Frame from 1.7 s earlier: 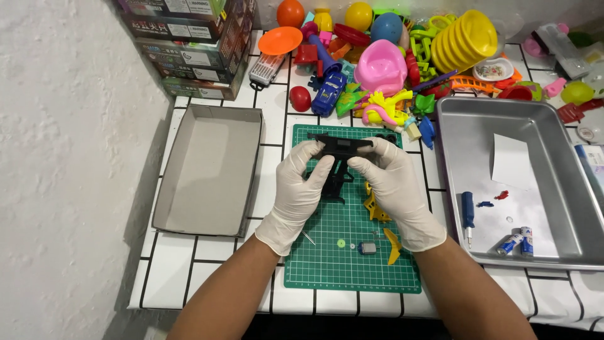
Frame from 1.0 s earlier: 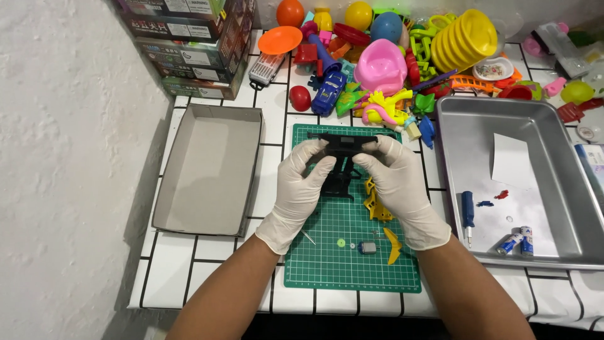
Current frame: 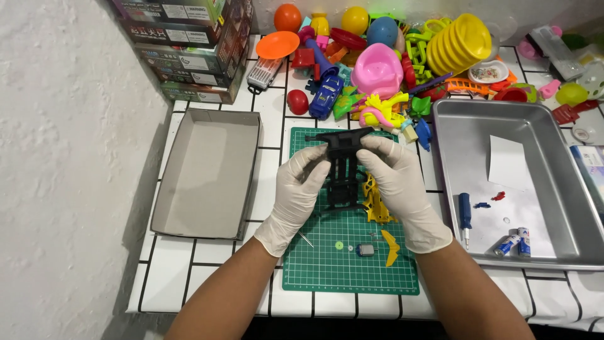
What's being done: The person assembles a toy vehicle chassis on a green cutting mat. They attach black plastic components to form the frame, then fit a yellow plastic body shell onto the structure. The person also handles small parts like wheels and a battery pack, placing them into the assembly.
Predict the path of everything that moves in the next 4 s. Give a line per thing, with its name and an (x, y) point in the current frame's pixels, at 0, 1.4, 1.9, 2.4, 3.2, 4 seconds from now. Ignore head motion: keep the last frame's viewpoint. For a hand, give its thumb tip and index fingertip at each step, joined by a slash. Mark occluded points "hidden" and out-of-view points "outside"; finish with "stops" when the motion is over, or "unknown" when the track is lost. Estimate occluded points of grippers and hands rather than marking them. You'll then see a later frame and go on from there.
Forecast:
black plastic toy car chassis: (343, 170) (337, 180) (340, 182) (339, 182) (340, 182) (336, 191)
left hand: (330, 160)/(330, 149) (333, 161)/(332, 150) (336, 163)/(334, 154) (333, 163)/(331, 154) (328, 158)/(335, 150) (305, 148)/(300, 130)
right hand: (356, 153)/(359, 143) (343, 167)/(342, 135) (348, 163)/(345, 139) (349, 166)/(343, 140) (351, 161)/(349, 150) (345, 172)/(343, 164)

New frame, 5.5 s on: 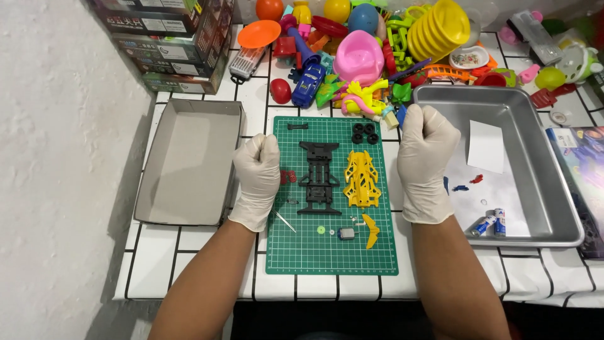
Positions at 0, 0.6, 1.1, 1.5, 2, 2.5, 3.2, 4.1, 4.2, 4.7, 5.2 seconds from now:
yellow plastic car body shell: (361, 179) (361, 179) (361, 179) (361, 179) (361, 179) (350, 175) (351, 178) (351, 179) (350, 175) (338, 155) (306, 149)
left hand: (273, 135)/(267, 164) (265, 131)/(276, 142) (268, 132)/(279, 144) (268, 130)/(280, 142) (303, 147)/(309, 142) (322, 199)/(325, 143) (326, 200)/(327, 145) (327, 199)/(317, 138) (327, 199)/(317, 139) (331, 181)/(320, 133) (326, 160)/(318, 133)
right hand: (412, 107)/(409, 138) (373, 143)/(366, 129) (359, 145)/(355, 136) (363, 139)/(362, 134) (368, 150)/(367, 149) (356, 197)/(352, 149) (362, 216)/(351, 159) (364, 208)/(348, 154) (361, 204)/(347, 147) (345, 187)/(342, 119) (323, 182)/(315, 118)

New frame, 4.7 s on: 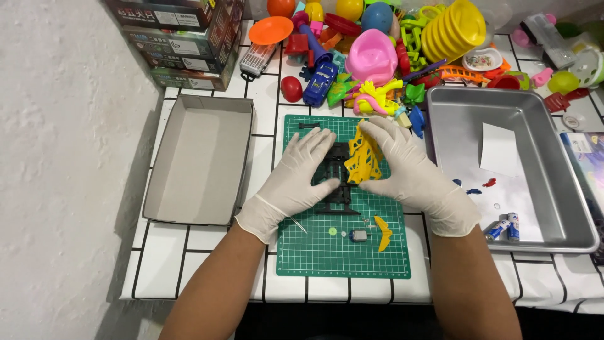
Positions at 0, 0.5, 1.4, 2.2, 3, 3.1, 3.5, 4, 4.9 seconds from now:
yellow plastic car body shell: (363, 157) (336, 149) (327, 138) (326, 122) (318, 126) (324, 128) (345, 127) (347, 130) (355, 146)
yellow plastic spoiler wing: (384, 233) (384, 233) (383, 231) (349, 162) (336, 175) (335, 175) (343, 168) stops
left hand: (345, 183)/(335, 133) (343, 160)/(334, 133) (324, 150)/(319, 130) (318, 129)/(312, 112) (314, 144)/(304, 121) (318, 145)/(307, 120) (325, 155)/(305, 112) (328, 154)/(329, 145) (330, 158)/(331, 148)
right hand: (360, 189)/(358, 119) (337, 183)/(334, 118) (379, 236)/(396, 241) (345, 171)/(354, 139) (342, 176)/(346, 170) (342, 177)/(346, 171) (352, 170)/(358, 165) (343, 173)/(349, 166) (350, 171)/(356, 166)

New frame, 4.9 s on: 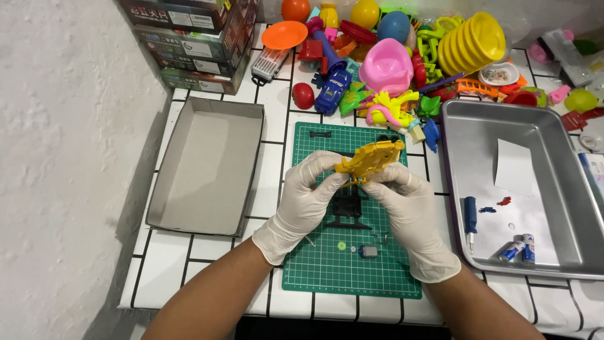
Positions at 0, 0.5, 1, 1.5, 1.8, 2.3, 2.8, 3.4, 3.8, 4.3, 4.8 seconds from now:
yellow plastic car body shell: (370, 159) (375, 166) (376, 166) (374, 174) (373, 178) (377, 170) (377, 174) (371, 152) (365, 149) (358, 147) (355, 146)
left hand: (347, 173)/(349, 163) (353, 176)/(356, 164) (362, 186)/(357, 161) (364, 187)/(362, 162) (364, 187)/(363, 164) (364, 186)/(357, 164) (364, 185)/(359, 166) (361, 186)/(352, 153) (363, 186)/(352, 156) (353, 170)/(353, 164) (353, 165)/(354, 160)
right hand: (365, 185)/(371, 180) (364, 181)/(384, 155) (365, 184)/(374, 164) (364, 189)/(374, 167) (363, 190)/(372, 169) (368, 189)/(377, 170) (367, 190)/(376, 173) (380, 176)/(387, 158) (374, 176)/(382, 158) (374, 171)/(377, 153) (355, 191)/(365, 157)

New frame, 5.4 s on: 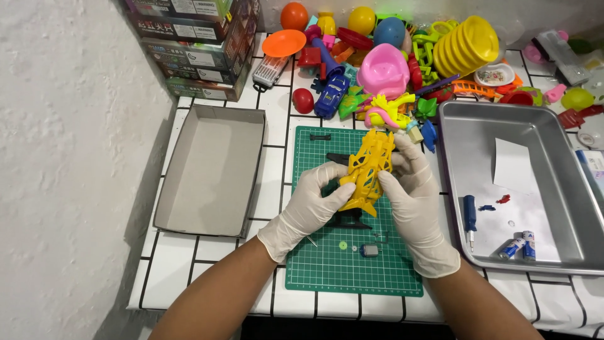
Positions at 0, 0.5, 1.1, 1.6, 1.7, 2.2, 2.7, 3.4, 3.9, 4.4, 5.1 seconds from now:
yellow plastic car body shell: (368, 169) (378, 182) (378, 179) (376, 177) (377, 176) (370, 169) (359, 158) (360, 158) (367, 169) (369, 177) (360, 157)
left hand: (357, 184)/(358, 178) (364, 197)/(363, 187) (362, 196)/(359, 184) (362, 194)/(358, 183) (362, 194)/(358, 183) (357, 187)/(360, 177) (349, 177)/(351, 169) (347, 177)/(351, 170) (356, 187)/(356, 176) (358, 191)/(361, 184) (353, 178)/(355, 167)
right hand: (380, 172)/(397, 137) (394, 162)/(397, 149) (394, 166)/(391, 157) (383, 172)/(387, 152) (381, 175)/(388, 153) (387, 170)/(385, 139) (375, 179)/(366, 163) (383, 177)/(378, 159) (382, 177)/(380, 153) (395, 167)/(377, 160) (398, 164)/(407, 170)

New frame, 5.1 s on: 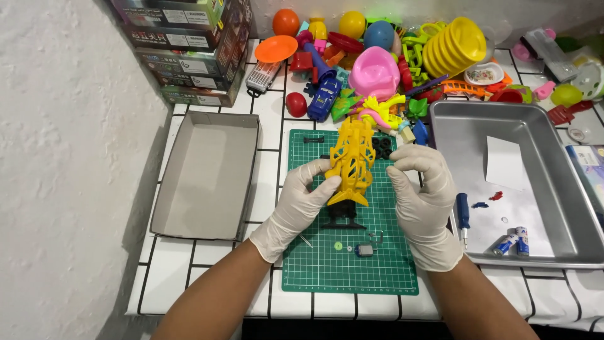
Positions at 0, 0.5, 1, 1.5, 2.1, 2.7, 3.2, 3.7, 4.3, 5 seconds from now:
yellow plastic car body shell: (351, 158) (347, 153) (354, 160) (353, 158) (353, 161) (352, 163) (354, 167) (353, 166) (378, 152) (382, 192)
yellow plastic spoiler wing: (347, 196) (347, 191) (351, 196) (351, 195) (351, 198) (345, 202) (346, 204) (343, 201) (374, 189) (387, 217)
left hand: (345, 178)/(347, 167) (342, 172)/(345, 162) (348, 179)/(346, 169) (347, 178)/(344, 166) (333, 171)/(336, 180) (333, 170)/(332, 183) (337, 174)/(341, 183) (340, 167)/(345, 164) (318, 160)/(329, 143) (302, 157)/(305, 130)
right hand: (388, 164)/(397, 169) (370, 174)/(367, 166) (367, 174)/(367, 179) (374, 173)/(371, 176) (375, 173)/(370, 178) (373, 176)/(367, 170) (368, 173)/(370, 155) (359, 174)/(367, 151) (388, 159)/(396, 138) (394, 189)/(395, 180)

